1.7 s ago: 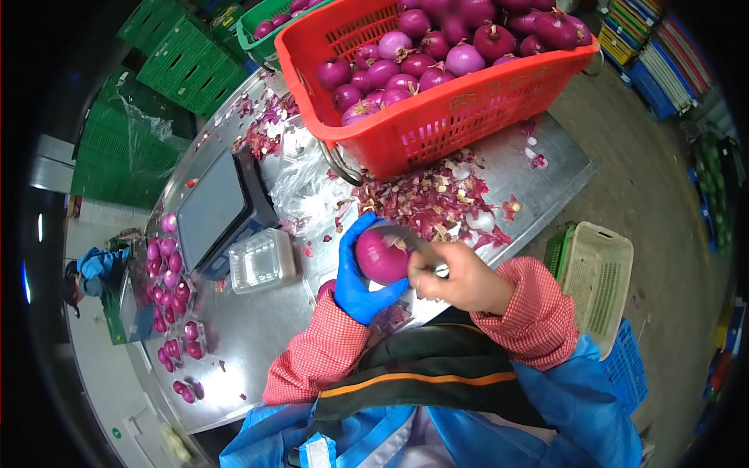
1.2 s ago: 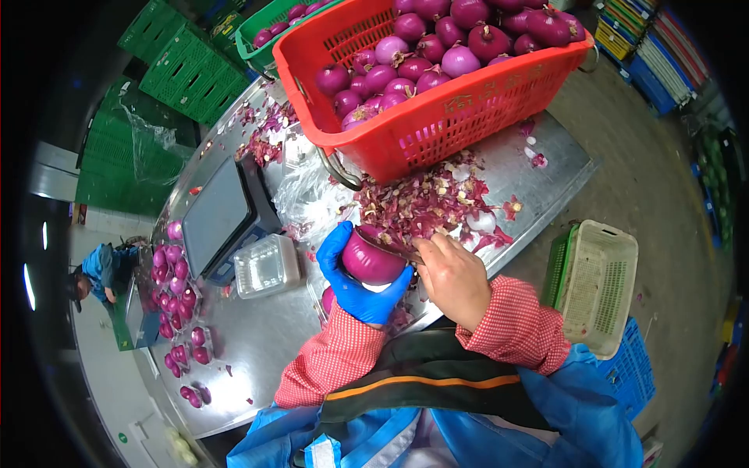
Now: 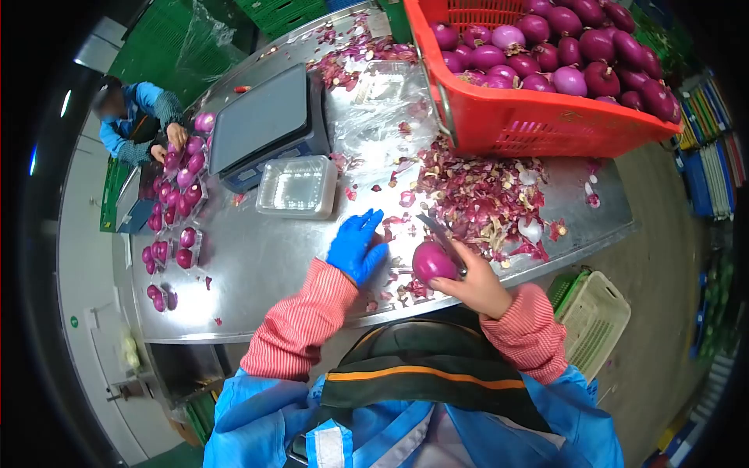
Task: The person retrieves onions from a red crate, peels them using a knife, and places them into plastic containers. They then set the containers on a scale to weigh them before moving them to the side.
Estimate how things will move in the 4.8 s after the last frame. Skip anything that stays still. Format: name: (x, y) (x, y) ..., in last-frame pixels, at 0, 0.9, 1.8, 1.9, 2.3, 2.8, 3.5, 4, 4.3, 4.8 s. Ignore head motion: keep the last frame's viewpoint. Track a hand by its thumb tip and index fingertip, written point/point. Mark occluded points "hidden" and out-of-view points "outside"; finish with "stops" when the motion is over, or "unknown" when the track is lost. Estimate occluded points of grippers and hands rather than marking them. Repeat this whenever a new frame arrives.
curved peeling knife: (445, 242) (341, 232) (282, 218) (277, 217) (282, 217) (275, 220) (297, 199) (299, 211) (312, 241) (362, 280)
red onion: (433, 262) (338, 253) (212, 177) (212, 177) (212, 177) (212, 177) (212, 177) (212, 177) (212, 177) hidden
red onion: hidden (298, 277) (216, 194) stops
clear plastic tray: hidden (328, 276) (219, 191) (219, 191) (219, 191) (219, 191) (219, 191) (219, 191) (219, 191) hidden
clear plastic tray: (295, 186) (295, 186) (282, 185) (281, 185) (286, 183) (273, 185) (278, 203) (284, 216) (252, 231) (275, 254)
left hand: (383, 246)/(380, 217) (291, 253)/(292, 252) (228, 220)/(221, 222) (224, 225)/(219, 225) (227, 229)/(226, 222) (233, 238)/(235, 230) (281, 230)/(270, 196) (284, 236)/(281, 205) (236, 242)/(252, 224) (210, 236)/(196, 222)
right hand: (431, 285)/(439, 242) (346, 257)/(347, 244) (289, 218)/(287, 208) (288, 219)/(286, 208) (299, 209)/(300, 210) (292, 212)/(290, 208) (284, 227)/(291, 244) (295, 239)/(298, 237) (330, 234)/(331, 232) (371, 311)/(380, 300)

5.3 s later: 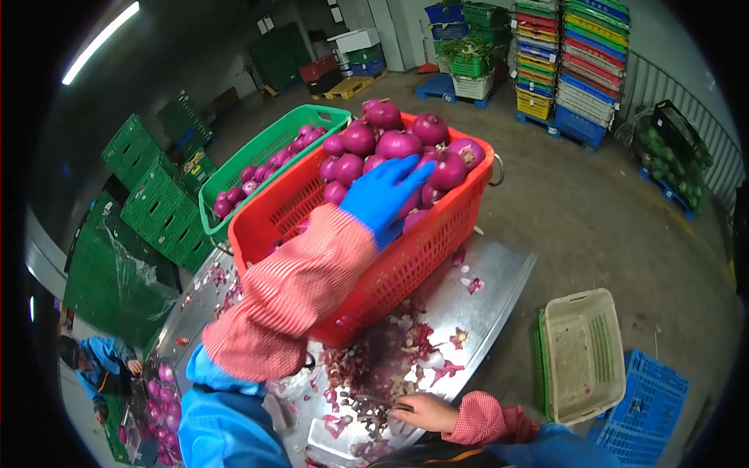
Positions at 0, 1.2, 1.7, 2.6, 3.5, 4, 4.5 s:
curved peeling knife: (384, 402) (342, 397) (346, 394) (372, 368) (354, 398) (367, 397) (425, 367)
red onion: hidden (322, 405) (316, 413) (341, 401) (329, 425) (308, 436) (308, 436)
left hand: (402, 216)/(435, 166) (333, 422)/(312, 373) (310, 423)/(314, 384) (357, 421)/(326, 374) (345, 442)/(320, 402) (298, 426)/(291, 395) (394, 176)/(415, 126)
right hand: (391, 415)/(394, 409) (367, 385)/(357, 374) (347, 412)/(340, 389) (367, 388)/(365, 394) (355, 411)/(355, 398) (374, 408)/(376, 402) (421, 373)/(423, 367)

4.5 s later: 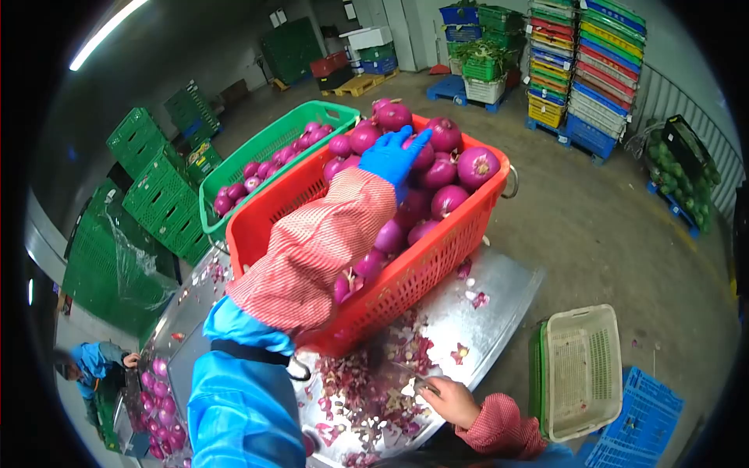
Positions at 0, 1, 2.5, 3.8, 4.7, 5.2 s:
curved peeling knife: (424, 385) (378, 397) (354, 440) (366, 404) (362, 421) (357, 435)
large red onion: (414, 152) (337, 411) (340, 434) (340, 433) (316, 441) (322, 440)
left hand: (402, 184)/(428, 131) (316, 427)/(340, 376) (323, 440)/(337, 404) (350, 445)/(330, 404) (335, 452)/(298, 415) (302, 448)/(313, 421)
right hand: (420, 391)/(422, 385) (393, 405)/(384, 392) (362, 452)/(351, 419) (358, 428)/(359, 405) (346, 448)/(349, 447) (343, 455)/(334, 423)

